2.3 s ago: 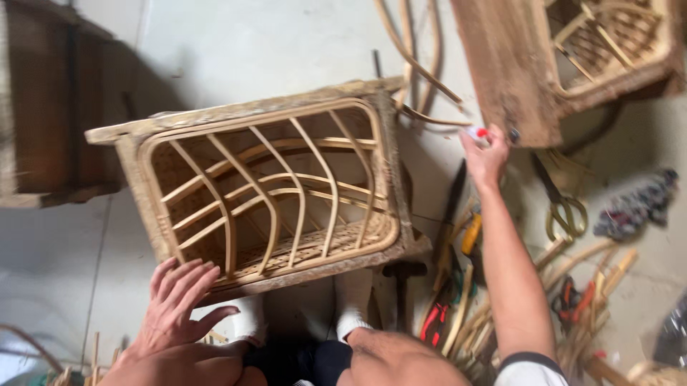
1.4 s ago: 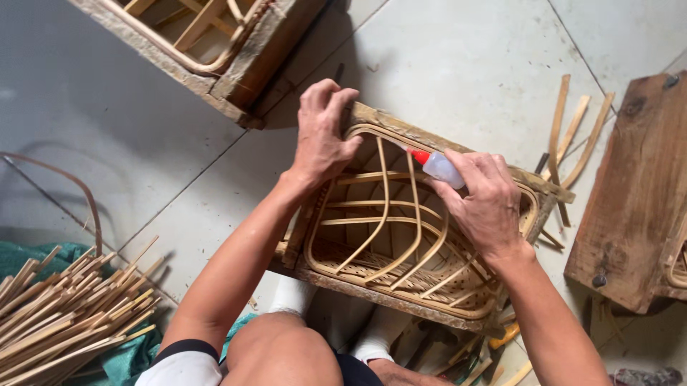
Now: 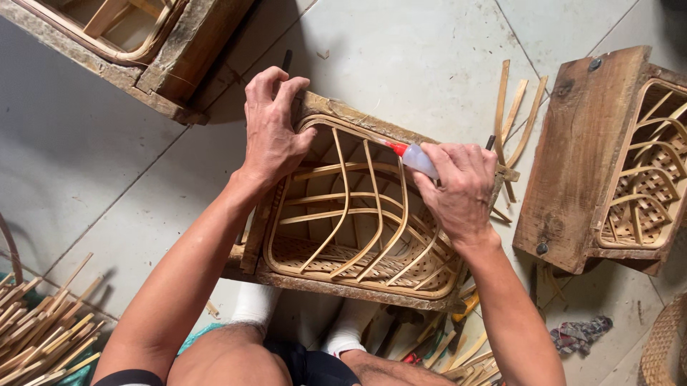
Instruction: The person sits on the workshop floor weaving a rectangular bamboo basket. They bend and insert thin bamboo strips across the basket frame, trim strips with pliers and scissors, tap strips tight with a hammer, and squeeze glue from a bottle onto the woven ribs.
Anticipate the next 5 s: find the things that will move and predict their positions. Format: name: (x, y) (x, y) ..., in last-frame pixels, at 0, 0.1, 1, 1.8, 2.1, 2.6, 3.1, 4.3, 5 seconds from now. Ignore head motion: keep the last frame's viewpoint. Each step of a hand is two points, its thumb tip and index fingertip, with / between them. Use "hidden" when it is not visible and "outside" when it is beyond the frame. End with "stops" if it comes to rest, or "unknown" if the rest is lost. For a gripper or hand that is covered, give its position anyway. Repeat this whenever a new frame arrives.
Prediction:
small glue bottle with red nozzle: (416, 159) (423, 161) (449, 175) (476, 186) (503, 200) (501, 197) (485, 249) (469, 238) (458, 273)
rectangular bamboo basket in wooden mold: (365, 209) (364, 209) (364, 210) (359, 214) (356, 212) (349, 214) (340, 214) (337, 211) (332, 210)
left hand: (311, 131)/(304, 86) (309, 131)/(304, 87) (302, 133)/(296, 88) (287, 133)/(285, 97) (285, 133)/(282, 98) (282, 132)/(280, 97) (271, 131)/(269, 99) (269, 127)/(270, 94) (260, 131)/(266, 96)
right hand: (413, 174)/(426, 147) (418, 177)/(432, 150) (445, 189)/(459, 166) (474, 197)/(487, 177) (492, 208)/(512, 188) (496, 205)/(514, 188) (480, 257)/(477, 249) (476, 237)/(465, 239) (465, 272)/(450, 274)

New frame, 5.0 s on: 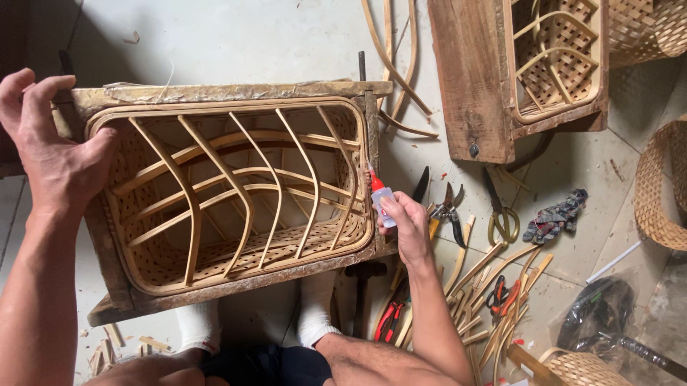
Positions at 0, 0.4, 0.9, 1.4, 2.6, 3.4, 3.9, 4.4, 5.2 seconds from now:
small glue bottle with red nozzle: (383, 204) (386, 220) (384, 228) (391, 255) (385, 265) (375, 267) (347, 261) (313, 258) (257, 259)
rectangular bamboo basket in wooden mold: (234, 193) (235, 193) (236, 191) (232, 191) (247, 156) (253, 153) (254, 153) (254, 148) (239, 144)
left hand: (96, 143)/(72, 102) (98, 144)/(72, 102) (97, 143)/(74, 101) (98, 140)/(77, 98) (144, 82)/(104, 31) (173, 261)/(177, 249) (158, 267)/(185, 243) (129, 249)/(85, 210) (124, 250)/(49, 217)
right hand: (386, 199)/(378, 208) (388, 217)/(383, 225) (386, 227)/(384, 238) (392, 256)/(388, 262) (383, 275)/(389, 250) (379, 279)/(381, 252) (355, 275)/(352, 246) (322, 271)/(316, 242) (267, 270)/(257, 242)

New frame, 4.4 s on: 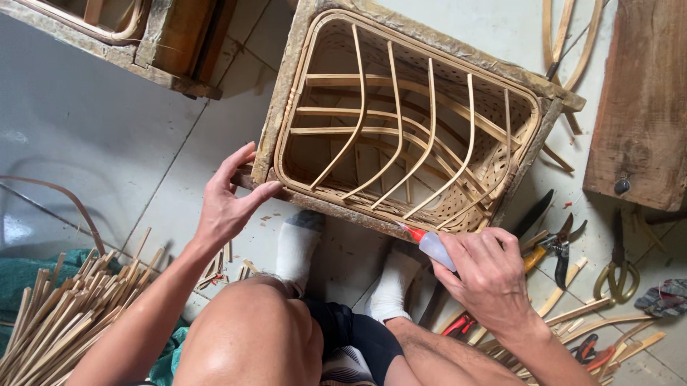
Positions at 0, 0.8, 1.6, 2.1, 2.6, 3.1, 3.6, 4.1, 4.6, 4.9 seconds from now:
small glue bottle with red nozzle: (434, 248) (389, 230) (338, 210) (319, 204) (334, 156) (269, 99) (270, 99) (292, 60) (306, 18) (299, 27)
rectangular bamboo basket in wooden mold: (403, 127) (396, 119) (378, 110) (373, 110) (373, 109) (372, 113) (374, 117) (377, 120) (371, 119) (371, 118)
left hand: (276, 186)/(250, 143) (274, 185)/(226, 141) (270, 186)/(216, 141) (264, 183)/(216, 138) (265, 181)/(220, 138) (258, 170)/(236, 143) stops
right hand: (437, 263)/(444, 233) (392, 244)/(396, 215) (341, 224)/(345, 193) (321, 218)/(325, 190) (343, 172)/(337, 137) (290, 84)/(256, 72) (289, 89)/(269, 74) (311, 38)/(286, 34) outside (318, 3)/(293, 1)

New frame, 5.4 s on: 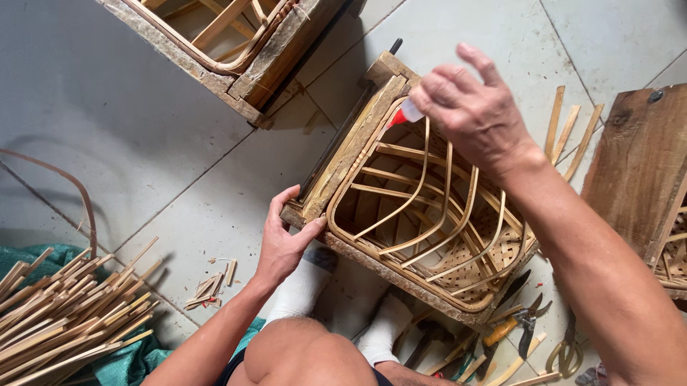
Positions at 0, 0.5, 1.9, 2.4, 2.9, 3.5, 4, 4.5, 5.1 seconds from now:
small glue bottle with red nozzle: (411, 110) (422, 96) (468, 126) (485, 150) (483, 156) (508, 179) (534, 197) (573, 222) (570, 229)
right hand: (429, 92)/(415, 89) (442, 82)/(428, 79) (469, 141)/(480, 115) (483, 162)/(497, 142) (483, 165)/(497, 152) (508, 189)/(523, 175) (531, 204)/(549, 189) (568, 232)/(591, 216) (570, 238)/(587, 225)

